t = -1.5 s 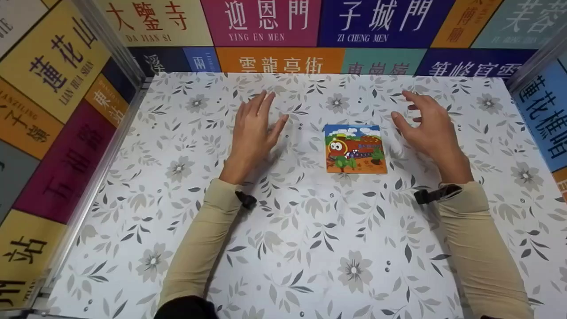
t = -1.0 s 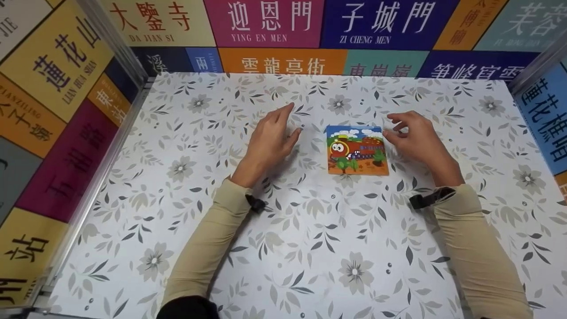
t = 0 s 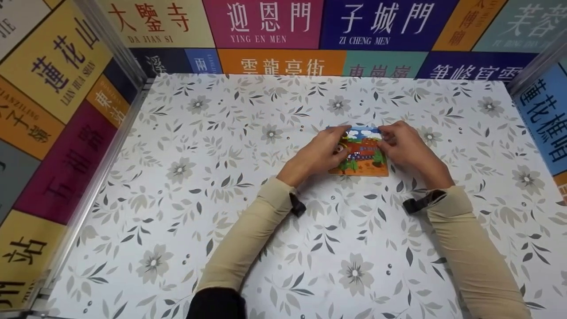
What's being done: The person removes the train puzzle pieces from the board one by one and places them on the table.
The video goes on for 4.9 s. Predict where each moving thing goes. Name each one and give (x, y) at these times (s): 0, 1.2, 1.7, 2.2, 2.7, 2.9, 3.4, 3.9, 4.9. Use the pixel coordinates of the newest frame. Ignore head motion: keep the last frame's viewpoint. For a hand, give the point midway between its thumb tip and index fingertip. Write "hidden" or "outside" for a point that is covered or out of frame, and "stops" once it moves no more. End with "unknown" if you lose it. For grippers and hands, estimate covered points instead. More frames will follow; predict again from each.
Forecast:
left hand: (356, 133) (366, 133) (368, 134) (368, 134) (368, 135) (368, 135) (373, 139) (373, 137) (373, 131)

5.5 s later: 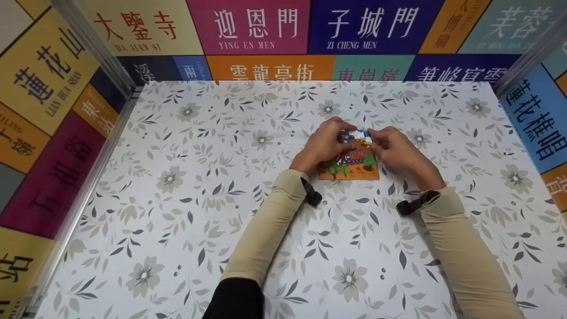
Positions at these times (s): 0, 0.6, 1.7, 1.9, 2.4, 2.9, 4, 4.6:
puzzle piece with cloud and red tab: (359, 136) (340, 130) (308, 134) (303, 135) (304, 139) (304, 140) (305, 139) hidden
left hand: (362, 134) (341, 124) (310, 129) (305, 130) (307, 135) (307, 136) (307, 138) (329, 143)

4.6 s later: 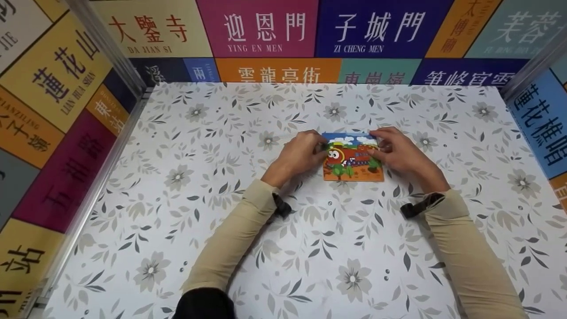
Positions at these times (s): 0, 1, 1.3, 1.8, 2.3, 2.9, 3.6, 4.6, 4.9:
left hand: (334, 144) (345, 139) (346, 139) (349, 138) (351, 141) (354, 141) (356, 139) (358, 140) (357, 144)

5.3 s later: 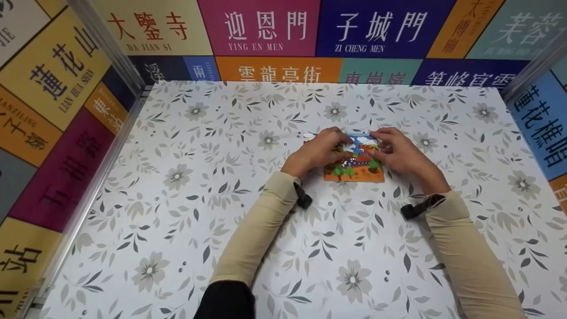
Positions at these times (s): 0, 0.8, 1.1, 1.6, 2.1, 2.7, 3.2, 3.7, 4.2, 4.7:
puzzle piece with blue sky between clouds: (349, 147) (340, 141) (324, 138) (300, 135) (294, 138) (294, 139) (294, 138) (291, 138) stops
left hand: (358, 146) (350, 138) (333, 137) (305, 134) (295, 136) (295, 137) (298, 133) (318, 139) (334, 144) (338, 141)

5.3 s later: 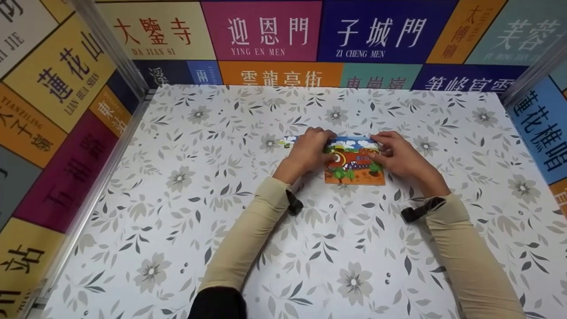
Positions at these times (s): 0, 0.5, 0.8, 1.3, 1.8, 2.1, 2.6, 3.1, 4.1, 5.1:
corner puzzle piece with cloud and green hill: (336, 145) (335, 144) (335, 143) (333, 143) (322, 140) (310, 136) (287, 135) (276, 142) stops
left hand: (342, 143) (342, 142) (340, 141) (338, 140) (326, 134) (314, 130) (290, 131) (277, 137) (275, 137) (332, 153)

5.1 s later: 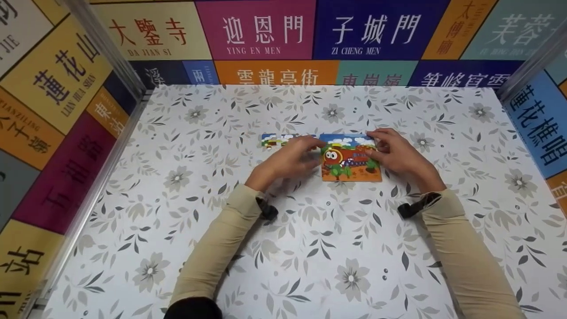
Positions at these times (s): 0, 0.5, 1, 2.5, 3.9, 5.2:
puzzle piece with red train carriage: (365, 157) (365, 157) (365, 157) (364, 156) (363, 154) (336, 146)
left hand: (328, 151) (361, 159) (368, 153) (370, 152) (372, 151) (347, 140)

